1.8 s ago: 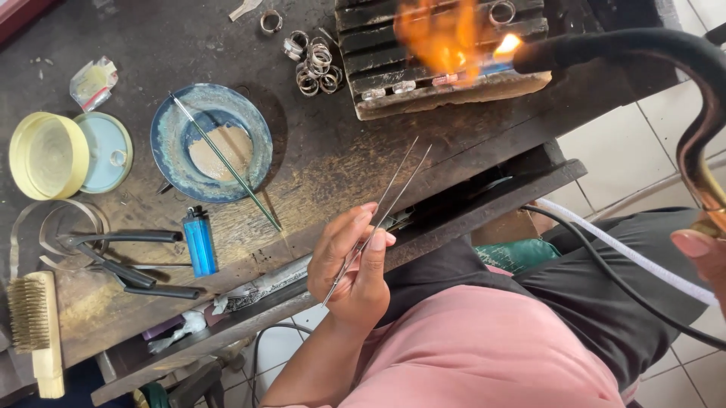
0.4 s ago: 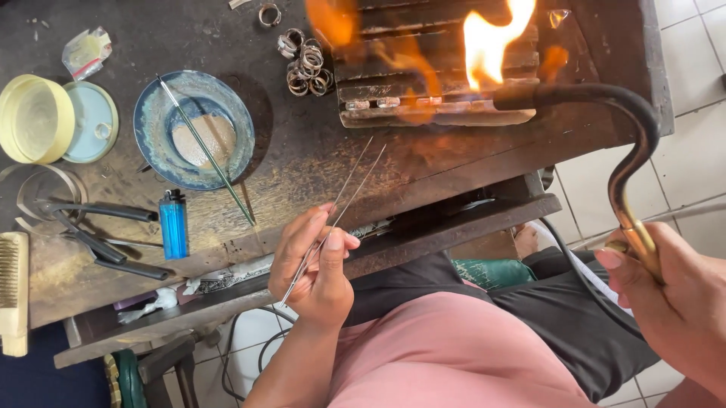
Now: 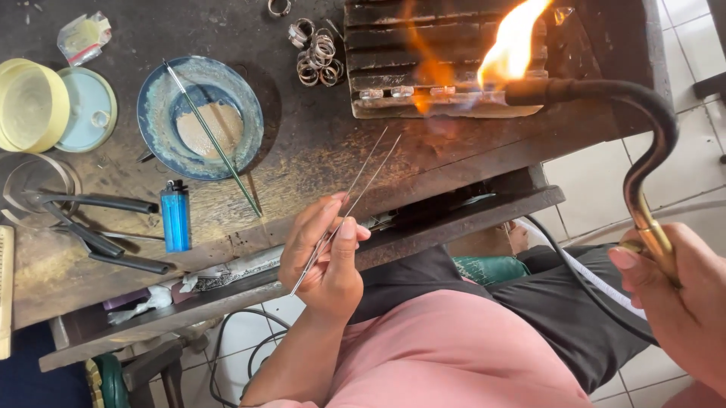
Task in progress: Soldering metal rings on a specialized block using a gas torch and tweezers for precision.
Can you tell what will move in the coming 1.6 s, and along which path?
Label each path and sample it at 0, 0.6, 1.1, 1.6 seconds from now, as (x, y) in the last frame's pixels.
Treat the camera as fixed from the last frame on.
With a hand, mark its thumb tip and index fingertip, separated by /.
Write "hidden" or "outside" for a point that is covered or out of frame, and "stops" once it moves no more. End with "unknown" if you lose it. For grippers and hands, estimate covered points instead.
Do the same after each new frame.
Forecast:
gas torch with curved black neck and brass handle: (664, 117) (672, 126) (701, 131) (694, 135)
right hand: (622, 252)/(626, 265) (614, 265)/(620, 272) (634, 277)/(643, 273) (642, 270)/(661, 296)

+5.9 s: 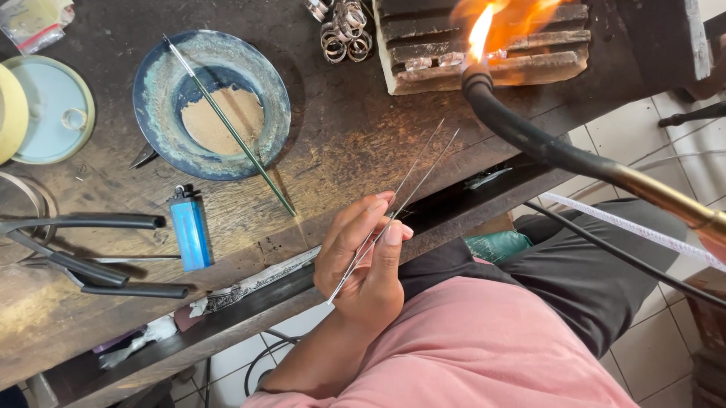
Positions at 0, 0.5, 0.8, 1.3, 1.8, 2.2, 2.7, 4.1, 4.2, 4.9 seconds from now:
gas torch with curved black neck and brass handle: hidden hidden hidden (692, 84) (677, 71) (606, 86) (714, 96) (705, 107) (711, 100) (714, 90)
long metal tweezers: (390, 213) (390, 212) (390, 210) (406, 202) (405, 195) (413, 187) (420, 188) (487, 140) (488, 139) (481, 138)
left hand: (392, 228)/(382, 206) (389, 227)/(381, 207) (389, 225)/(381, 206) (406, 217)/(402, 199) (410, 212)/(401, 194) (424, 207)/(406, 188) (428, 205)/(412, 185) (489, 155)/(486, 133) (488, 153)/(485, 131) (482, 151)/(478, 129)

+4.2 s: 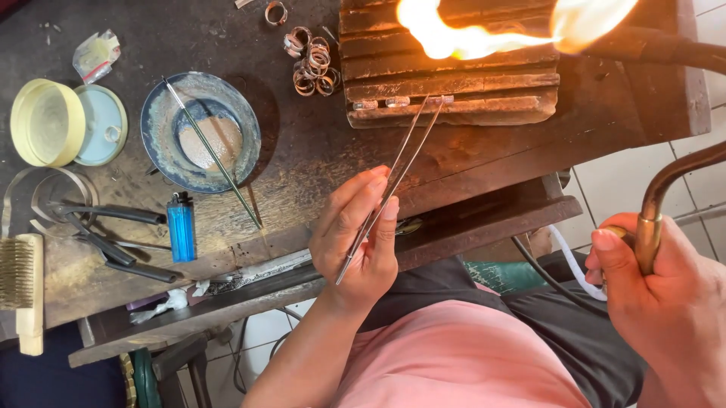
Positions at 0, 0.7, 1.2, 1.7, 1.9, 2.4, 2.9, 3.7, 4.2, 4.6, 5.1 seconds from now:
gas torch with curved black neck and brass handle: (698, 161) (704, 150) (707, 147) (713, 136) (715, 126) (652, 146) (631, 155) (654, 156) (676, 157) (680, 146) (678, 148)
long metal tweezers: (387, 189) (382, 187) (379, 191) (381, 193) (379, 195) (388, 212) (395, 201) (394, 196) (391, 195) stops
left hand: (390, 202)/(382, 183) (385, 199)/(377, 180) (381, 203)/(373, 184) (387, 204)/(376, 185) (384, 204)/(374, 188) (393, 223)/(382, 205) (399, 216)/(391, 197) (398, 209)/(390, 190) (395, 209)/(387, 191) (393, 208)/(385, 190) (393, 213)/(382, 195)
right hand: (608, 229)/(602, 239) (605, 234)/(599, 244) (605, 238)/(598, 247) (602, 244)/(594, 253) (605, 246)/(595, 259) (582, 267)/(579, 267) (567, 265)/(574, 262) (574, 263)/(580, 256) (578, 255)/(580, 262) (578, 255)/(578, 264) (577, 261)/(581, 257)

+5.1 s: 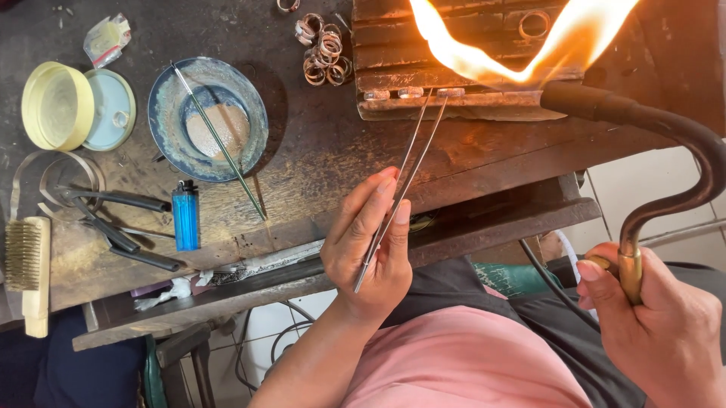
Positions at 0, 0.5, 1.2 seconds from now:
gas torch with curved black neck and brass handle: (709, 150) (709, 155) (693, 155)

